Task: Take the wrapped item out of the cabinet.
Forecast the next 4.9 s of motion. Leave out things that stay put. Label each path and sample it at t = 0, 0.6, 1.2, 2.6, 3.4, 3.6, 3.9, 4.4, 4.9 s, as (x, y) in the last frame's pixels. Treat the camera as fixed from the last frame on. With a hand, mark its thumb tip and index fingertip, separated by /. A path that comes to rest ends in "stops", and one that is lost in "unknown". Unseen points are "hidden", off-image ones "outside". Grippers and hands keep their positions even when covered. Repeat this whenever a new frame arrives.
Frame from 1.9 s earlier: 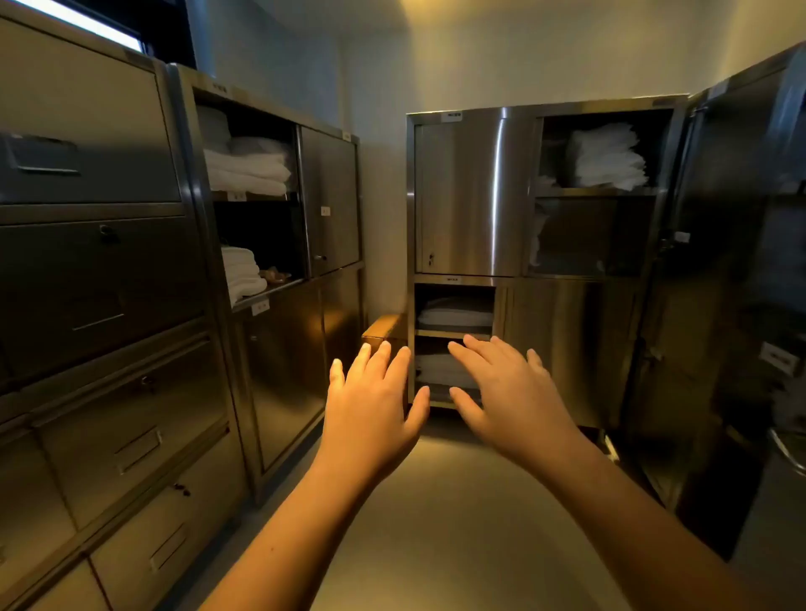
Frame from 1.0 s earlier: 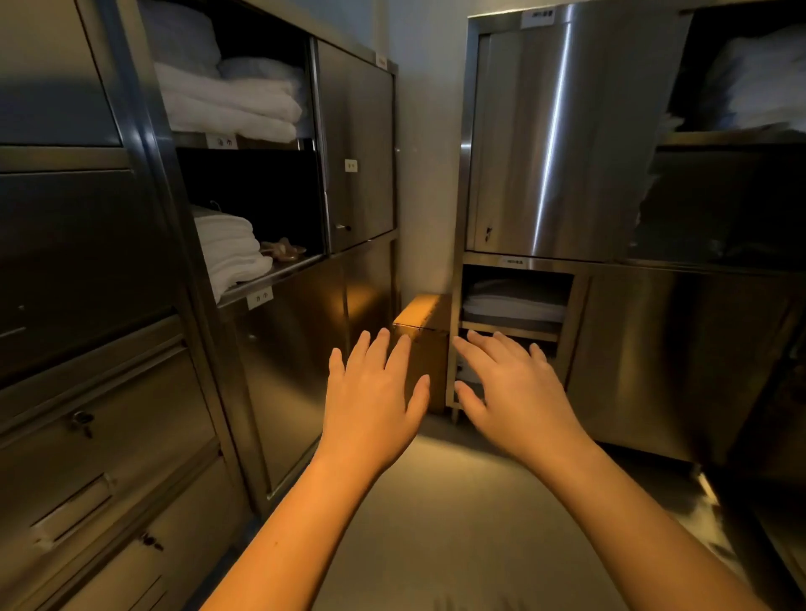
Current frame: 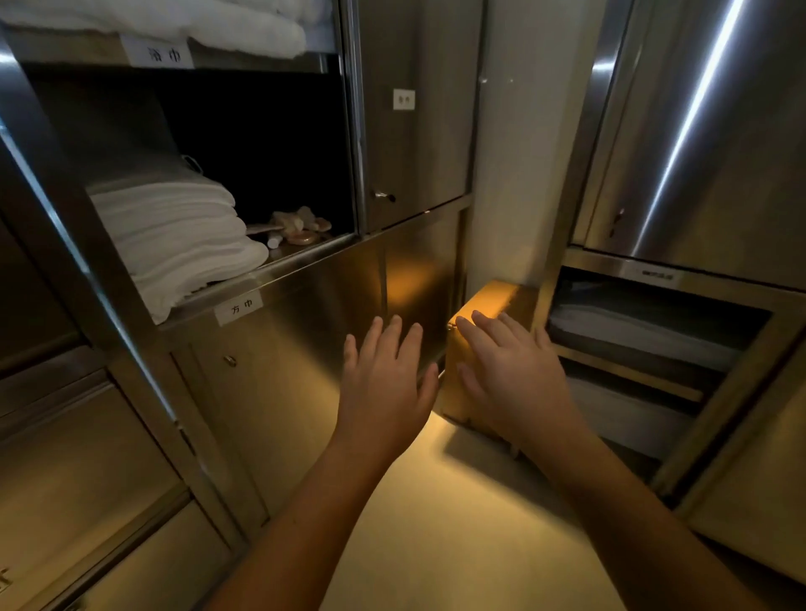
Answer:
left hand: (432, 357)/(418, 314) (376, 247)/(368, 225) (356, 232)/(346, 215) (282, 236)/(271, 224) (281, 245)/(275, 229) (286, 247)/(280, 233) (281, 241)/(273, 224) (286, 237)/(282, 234) (282, 238)/(280, 226)
right hand: (454, 356)/(453, 307) (385, 251)/(383, 221) (363, 229)/(360, 208) (295, 235)/(289, 229) (302, 243)/(294, 235) (307, 244)/(299, 236) (310, 249)/(300, 236) (315, 244)/(305, 237) (318, 245)/(305, 235)

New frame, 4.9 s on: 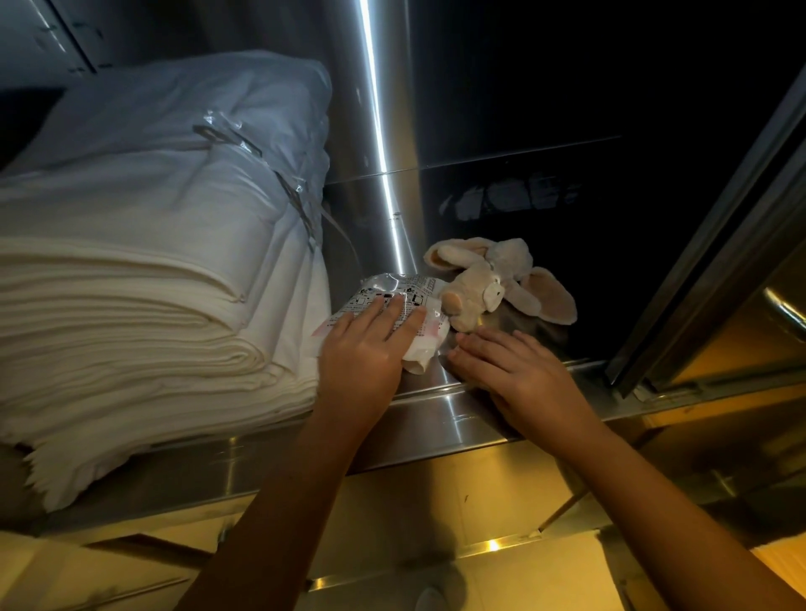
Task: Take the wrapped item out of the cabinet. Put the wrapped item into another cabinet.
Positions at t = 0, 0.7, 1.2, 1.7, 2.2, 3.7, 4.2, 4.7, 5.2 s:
white printed plastic packet: (384, 317) (378, 320) (428, 378) (477, 440) outside hidden hidden hidden hidden
small glossy pink case: (471, 362) (490, 349) hidden hidden hidden hidden hidden hidden hidden
left hand: (401, 342)/(409, 312) (395, 315)/(406, 289) (461, 380)/(460, 337) (515, 460)/(531, 412) outside unknown
right hand: (480, 385)/(458, 353) (491, 361)/(471, 334) (553, 419)/(524, 376) (628, 515)/(606, 458) outside unknown

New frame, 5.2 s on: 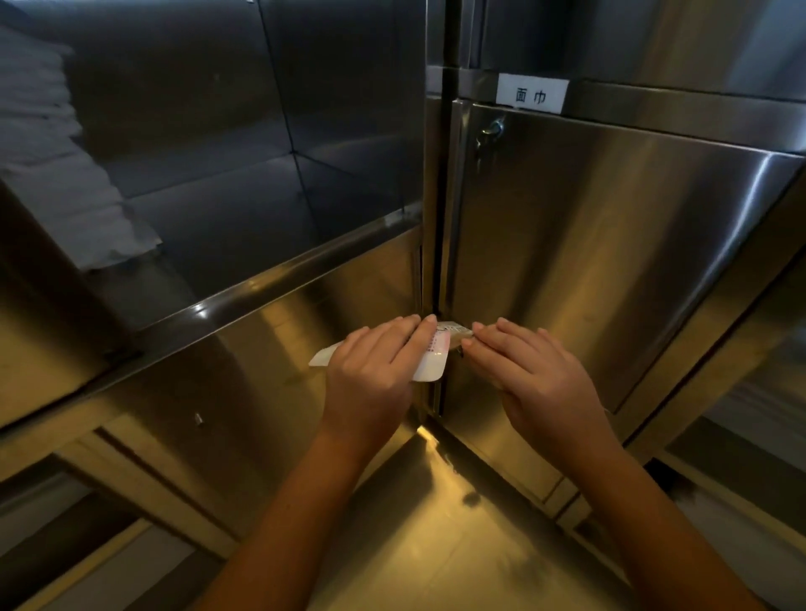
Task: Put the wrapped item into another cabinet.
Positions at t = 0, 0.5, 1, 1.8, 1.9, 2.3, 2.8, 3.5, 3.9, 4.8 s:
white printed plastic packet: (394, 349) (327, 259) (218, 210) (192, 246) (186, 249) (178, 255) (177, 245) (177, 241) (177, 241) hidden
left hand: (428, 346)/(427, 317) (348, 254)/(346, 237) (228, 210)/(238, 194) (216, 275)/(212, 253) (215, 267)/(208, 245) (232, 274)/(203, 256) (234, 264)/(209, 239) (236, 251)/(204, 236) (196, 276)/(177, 276) (22, 576)/outside
right hand: (491, 377)/(470, 338) (411, 293)/(392, 268) (304, 241)/(288, 221) (248, 250)/(232, 237) (248, 251)/(231, 234) (241, 264)/(229, 243) (238, 264)/(220, 240) (228, 259)/(212, 236) (203, 261)/(181, 251) (61, 525)/outside

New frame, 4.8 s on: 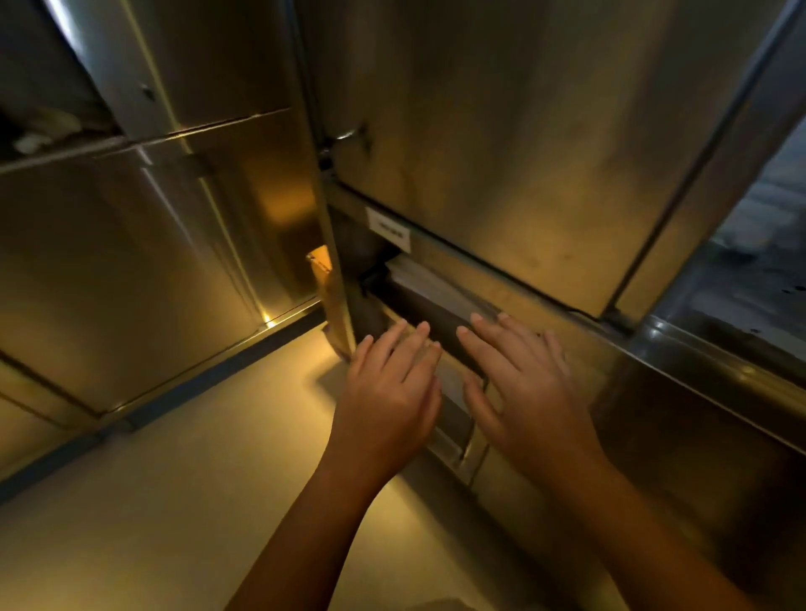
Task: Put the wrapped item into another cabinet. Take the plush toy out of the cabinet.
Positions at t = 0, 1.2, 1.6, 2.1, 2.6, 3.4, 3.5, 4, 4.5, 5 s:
beige plush bunny: (53, 125) (53, 125) (53, 125) (53, 125) (53, 125) (53, 125) (53, 125) (67, 112) stops
left hand: (432, 377)/(432, 348) (75, 255)/(69, 239) (33, 223)/(31, 209) outside (23, 144)/(32, 144) (29, 134)/(34, 134) (28, 133)/(34, 133) (43, 147)/(41, 134) (49, 157)/(42, 143) (43, 141)/(36, 126)
right hand: (465, 381)/(461, 332) (107, 250)/(92, 220) (64, 218)/(54, 193) (9, 180)/(3, 158) (57, 143)/(54, 127) (55, 136)/(47, 120) (52, 133)/(45, 118) (42, 133)/(37, 119) (55, 141)/(48, 130) (48, 132)/(49, 117)

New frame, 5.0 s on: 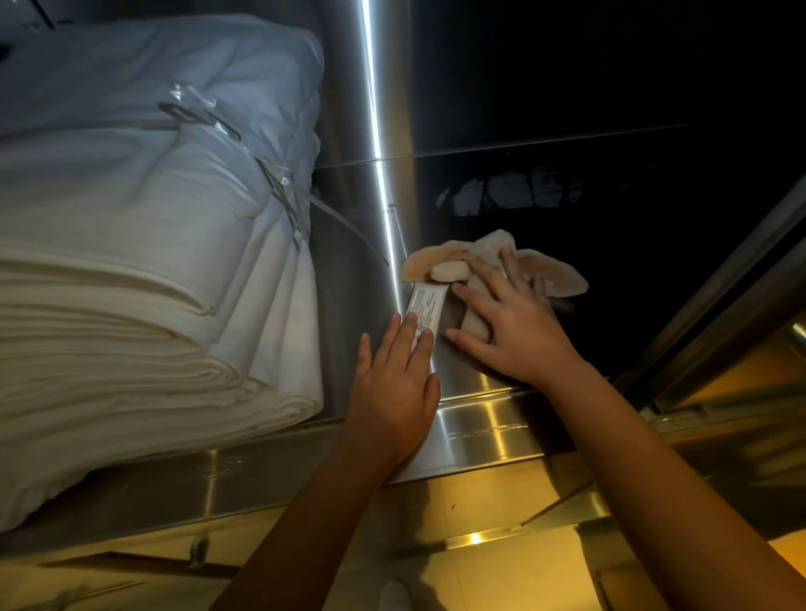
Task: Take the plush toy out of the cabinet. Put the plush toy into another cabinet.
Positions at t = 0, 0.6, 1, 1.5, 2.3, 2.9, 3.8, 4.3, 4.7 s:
beige plush bunny: (489, 277) (499, 309) (502, 332) (497, 342) (535, 404) outside hidden hidden hidden
small white tube: (422, 317) (422, 333) (431, 361) (436, 388) (418, 436) outside hidden hidden hidden
left hand: (439, 362)/(432, 312) (438, 393)/(427, 341) (426, 440)/(425, 386) (428, 464)/(432, 411) (407, 511)/(424, 460) outside unknown
right hand: (448, 329)/(451, 277) (453, 388)/(459, 323) (489, 419)/(474, 355) (494, 412)/(488, 382) (520, 481)/(517, 449) outside unknown

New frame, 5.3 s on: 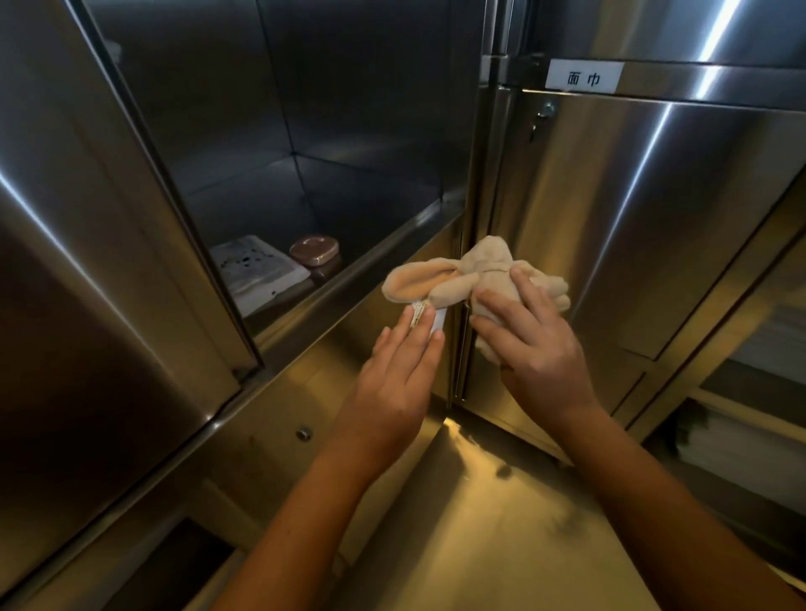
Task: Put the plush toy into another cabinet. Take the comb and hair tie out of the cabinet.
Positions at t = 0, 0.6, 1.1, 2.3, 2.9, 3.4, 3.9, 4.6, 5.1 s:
beige plush bunny: (494, 281) (442, 188) (373, 168) (316, 216) (315, 216) (315, 216) hidden hidden hidden
small white tube: (426, 317) (389, 219) (316, 205) (273, 228) (282, 244) (282, 244) hidden hidden hidden
left hand: (420, 368)/(437, 322) (390, 250)/(392, 221) (336, 251)/(332, 212) (315, 245)/(287, 211) (364, 212)/(348, 196) (473, 230)/(473, 206) (614, 274)/(628, 244) outside outside
right hand: (484, 325)/(483, 311) (443, 209)/(439, 201) (385, 188)/(378, 181) (327, 238)/(311, 216) (372, 219)/(367, 202) (486, 231)/(490, 216) (645, 279)/(662, 252) outside outside

